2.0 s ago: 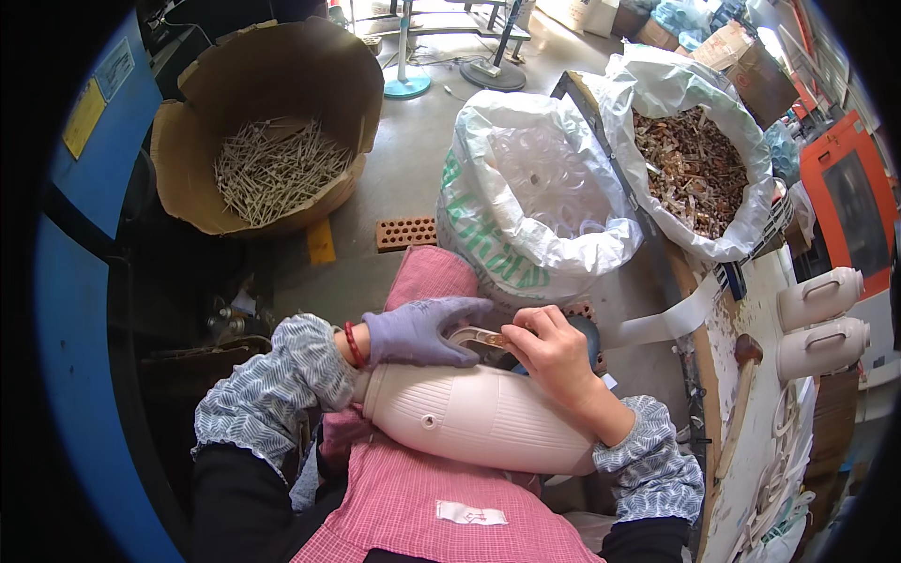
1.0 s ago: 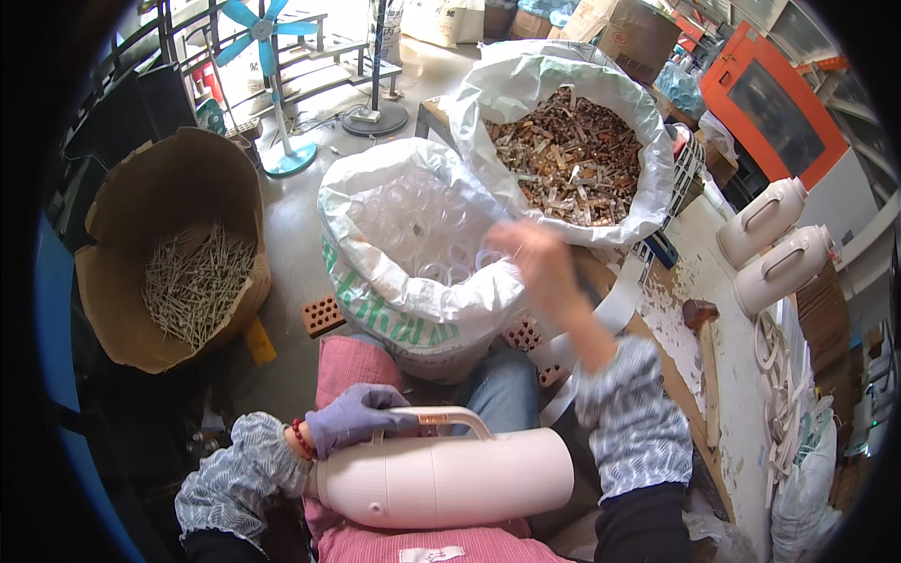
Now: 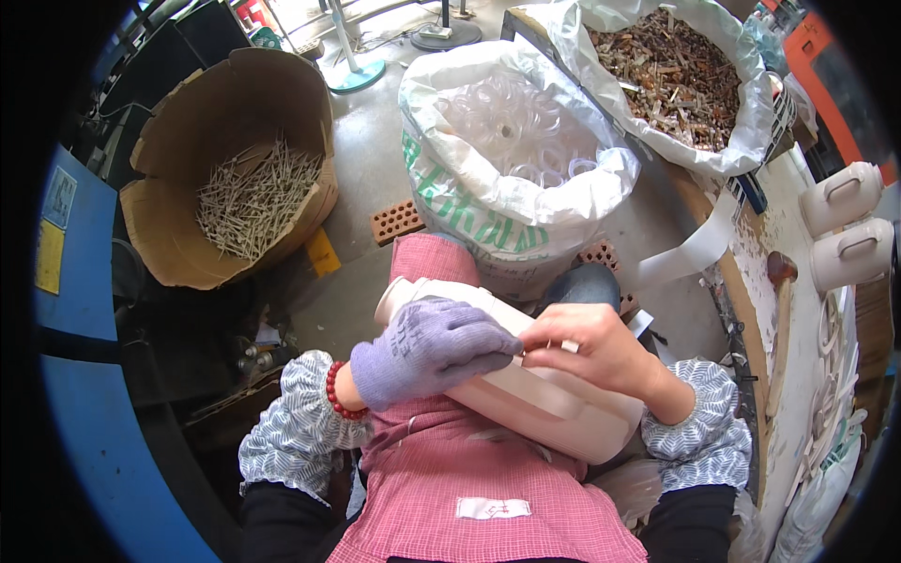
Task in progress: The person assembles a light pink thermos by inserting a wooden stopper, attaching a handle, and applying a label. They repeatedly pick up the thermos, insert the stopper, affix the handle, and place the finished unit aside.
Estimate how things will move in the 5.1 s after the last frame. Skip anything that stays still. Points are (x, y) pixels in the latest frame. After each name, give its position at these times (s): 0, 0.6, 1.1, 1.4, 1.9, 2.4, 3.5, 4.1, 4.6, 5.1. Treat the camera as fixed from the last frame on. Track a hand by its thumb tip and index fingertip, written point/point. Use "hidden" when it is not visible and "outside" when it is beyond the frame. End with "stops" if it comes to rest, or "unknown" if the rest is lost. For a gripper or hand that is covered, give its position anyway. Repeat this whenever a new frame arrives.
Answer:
light pink thermos shell: (518, 377) (491, 379) (586, 373) (679, 322) (664, 325) (599, 239) (528, 187) (432, 254) (442, 277) (501, 322)
wooden-handled mallet: (781, 317) (781, 317) (781, 317) (779, 310) (753, 288) (769, 295) stops
pink threaded base ring: hidden hidden hidden hidden hidden hidden (528, 445) (621, 264) (638, 325) hidden
small copper-coloured trim strip: hidden hidden hidden (750, 276) (727, 267) hidden (517, 101) (391, 176) hidden hidden
small copper-coloured trim strip: (521, 349) (470, 414) hidden hidden hidden hidden hidden hidden hidden hidden
left hand: (499, 373)/(514, 342) (450, 436)/(461, 386) (507, 346)/(537, 275) (654, 213)/(670, 202) (653, 192)/(654, 194) (577, 121)/(584, 128) (389, 143)/(411, 153) (288, 261)/(307, 255) (333, 265)/(352, 255) (502, 284)/(553, 214)
right hand: (530, 363)/(520, 345) (493, 430)/(486, 416) (654, 389)/(660, 352) (781, 288)/(806, 279) (756, 283)/(763, 275) (756, 461)/(763, 457) (540, 437)/(540, 400) (629, 292)/(634, 252) (593, 389)/(631, 351) (664, 273)/(659, 263)

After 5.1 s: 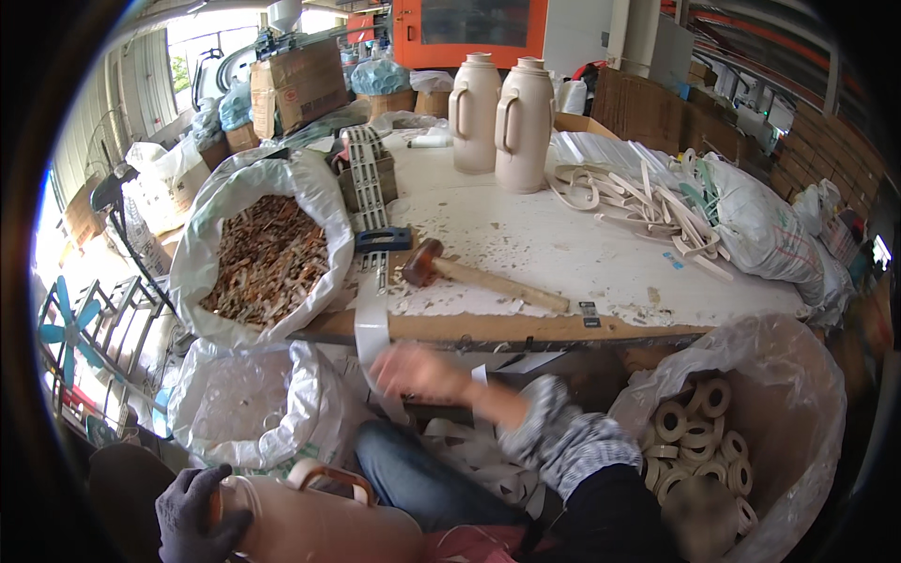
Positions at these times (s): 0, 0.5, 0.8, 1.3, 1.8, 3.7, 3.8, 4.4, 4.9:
light pink thermos shell: (321, 525) (321, 484) (340, 512) outside outside (506, 140) (459, 131) stops
pink U-shaped carry handle: hidden (640, 229) (631, 245) (285, 406) (248, 452) (527, 105) hidden hidden hidden
left hand: (244, 527)/(227, 482) (262, 476)/(253, 467) outside/(322, 537) (271, 480)/(251, 433) (255, 562)/(275, 540) (266, 532)/(265, 515) (284, 516)/(285, 502) outside outside
right hand: (385, 383)/(382, 378) (628, 222)/(626, 230) (605, 245)/(601, 251) (358, 417)/(377, 357) (324, 505)/(311, 499) (521, 147)/(531, 115) (440, 188)/(440, 172) (434, 212)/(431, 209) (405, 243)/(403, 234)

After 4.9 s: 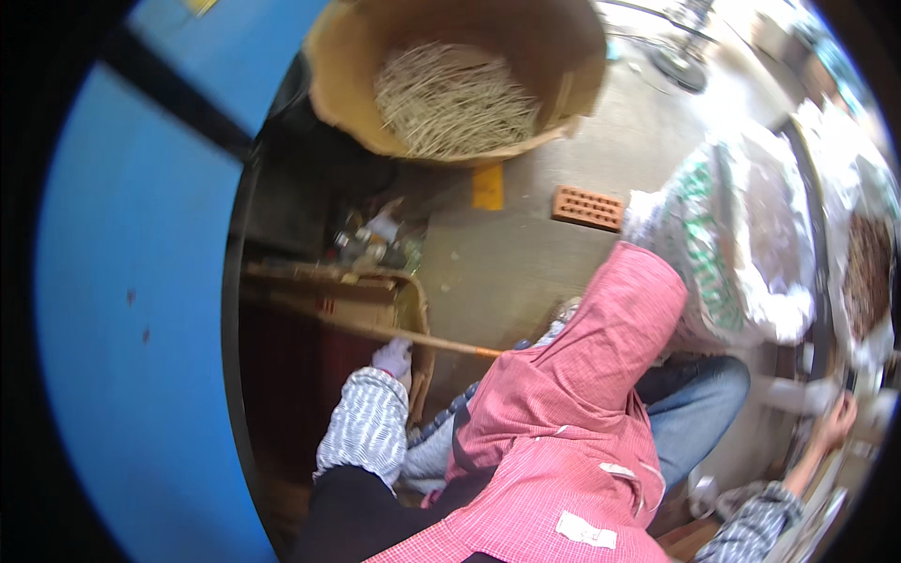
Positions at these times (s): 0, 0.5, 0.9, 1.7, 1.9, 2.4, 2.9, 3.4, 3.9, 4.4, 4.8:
light pink thermos shell: (387, 371) (377, 377) (811, 340) (706, 355) (710, 357) (706, 362) (728, 293) (766, 359) (777, 87) (843, 389) (834, 353)
dark label sticker: hidden hidden hidden (715, 334) (719, 332) (701, 351) hidden hidden hidden hidden hidden
clear silicone seal ring: hidden hidden hidden hidden hidden hidden hidden hidden (794, 310) (860, 423) hidden
left hand: (408, 358)/(405, 344) (371, 355)/(364, 345) (835, 212)/(827, 194) (710, 310)/(727, 278) (717, 324)/(730, 283) (763, 235)/(741, 241) (734, 183)/(714, 139) (746, 347)/(731, 304) unknown
right hand: (846, 398)/(849, 394) (814, 384)/(816, 384) (804, 422)/(812, 425) (730, 338)/(728, 337) (726, 334)/(726, 333) (724, 332)/(729, 326) (708, 367)/(716, 348) (744, 270)/(744, 259) (794, 307)/(786, 308) (862, 433)/(863, 408) (834, 406)/(838, 401)

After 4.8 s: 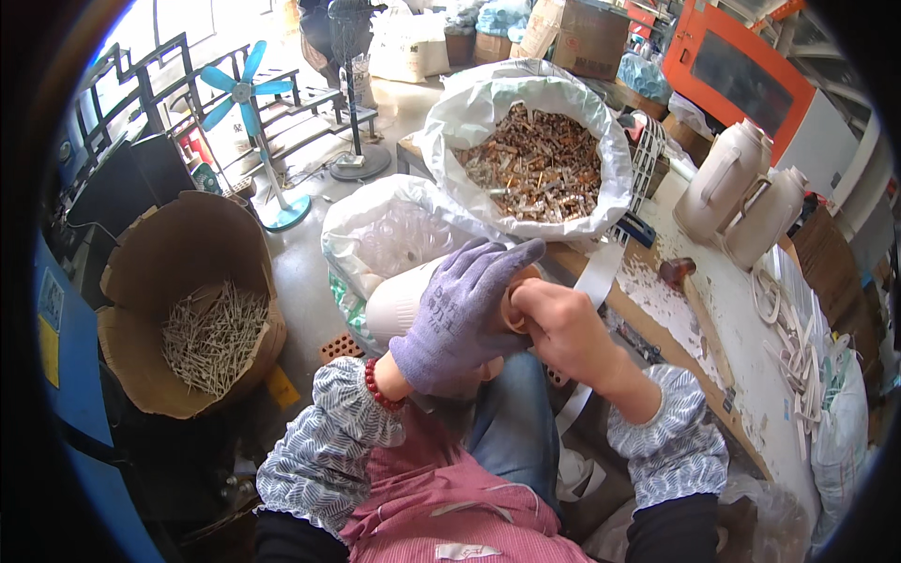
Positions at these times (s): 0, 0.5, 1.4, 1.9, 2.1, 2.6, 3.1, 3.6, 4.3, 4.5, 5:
light pink thermos shell: (429, 307) (431, 331) (465, 420) (462, 472) (457, 475) (455, 477) (458, 474) (462, 455) (436, 463) (433, 467) (424, 473)
small copper-coloured trim strip: hidden hidden (571, 175) (432, 393) (431, 399) (437, 410) (438, 412) hidden hidden hidden hidden
small copper-coloured trim strip: hidden hidden hidden hidden hidden hidden hidden hidden (409, 393) (407, 410) (407, 466)
left hand: (519, 331)/(535, 245) (516, 379)/(541, 312) (399, 421)/(399, 376) (435, 419)/(432, 391) (431, 412)/(427, 392) (431, 426)/(436, 406) (428, 421)/(433, 412) (433, 441)/(431, 416) (413, 411)/(413, 396) (406, 423)/(407, 405) (407, 458)/(405, 421)
right hand: (524, 311)/(516, 307) (506, 367)/(505, 358) (574, 177)/(574, 182) (459, 383)/(442, 372) (447, 402)/(435, 386) (459, 414)/(457, 406) (457, 416)/(451, 404) (538, 206)/(539, 202) (435, 397)/(421, 389) (434, 411)/(416, 402) (423, 456)/(406, 442)

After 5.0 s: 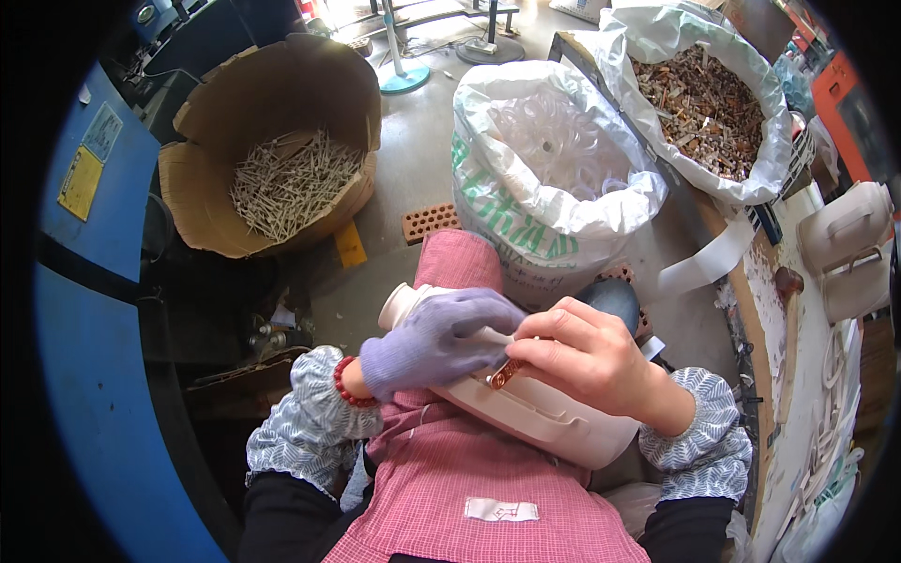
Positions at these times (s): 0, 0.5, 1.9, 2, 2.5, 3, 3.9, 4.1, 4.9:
light pink thermos shell: (514, 387) (498, 370) (691, 339) (694, 340) (681, 342) (652, 282) (652, 298) (607, 257) (576, 281)
wooden-handled mallet: (790, 327) (790, 327) (788, 284) (780, 301) (771, 318) (791, 308) stops
pink threaded base ring: hidden hidden hidden hidden hidden hidden (777, 456) (776, 342) (732, 336)
small copper-coloured trim strip: hidden hidden (735, 294) (740, 297) (726, 295) hidden hidden (595, 162) hidden
small copper-coloured trim strip: (503, 374) (484, 390) hidden hidden hidden hidden hidden hidden hidden
left hand: (500, 363)/(516, 319) (456, 425)/(468, 373) (673, 214)/(673, 212) (674, 212)/(672, 212) (662, 213)/(662, 206) (652, 164)/(655, 177) (573, 186)/(584, 198) (480, 206)/(486, 196) (423, 187)/(451, 198)
right hand: (524, 367)/(515, 345) (501, 412)/(494, 394) (777, 281)/(789, 270) (774, 290)/(786, 277) (765, 320)/(782, 308) (775, 470)/(783, 470) (754, 483)/(774, 467) (750, 373)/(781, 347) (670, 404)/(712, 373)

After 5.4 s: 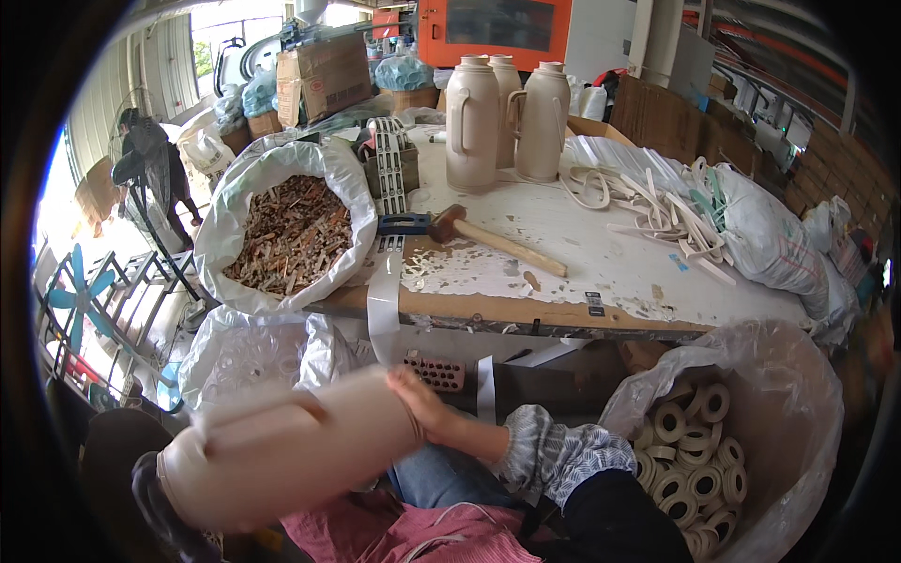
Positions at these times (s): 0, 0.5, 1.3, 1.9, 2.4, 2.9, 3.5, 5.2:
light pink thermos shell: (291, 450) (328, 466) (287, 488) (269, 525) (338, 557) (346, 550) (291, 547) (408, 196)
pink U-shaped carry handle: hidden hidden (650, 219) (261, 368) (254, 463) (260, 452) outside hidden
left hand: (209, 472)/(217, 462) (240, 429)/(236, 401) (326, 501)/(298, 501) outside (289, 532)/(303, 519) (277, 518)/(306, 508) (210, 551)/(195, 523) outside
right hand: (385, 390)/(373, 395) (603, 240)/(609, 236) (638, 216)/(644, 216) (330, 432)/(316, 423) (346, 484)/(327, 474) (352, 475)/(333, 465) (286, 464)/(264, 455) (320, 373)/(314, 374)

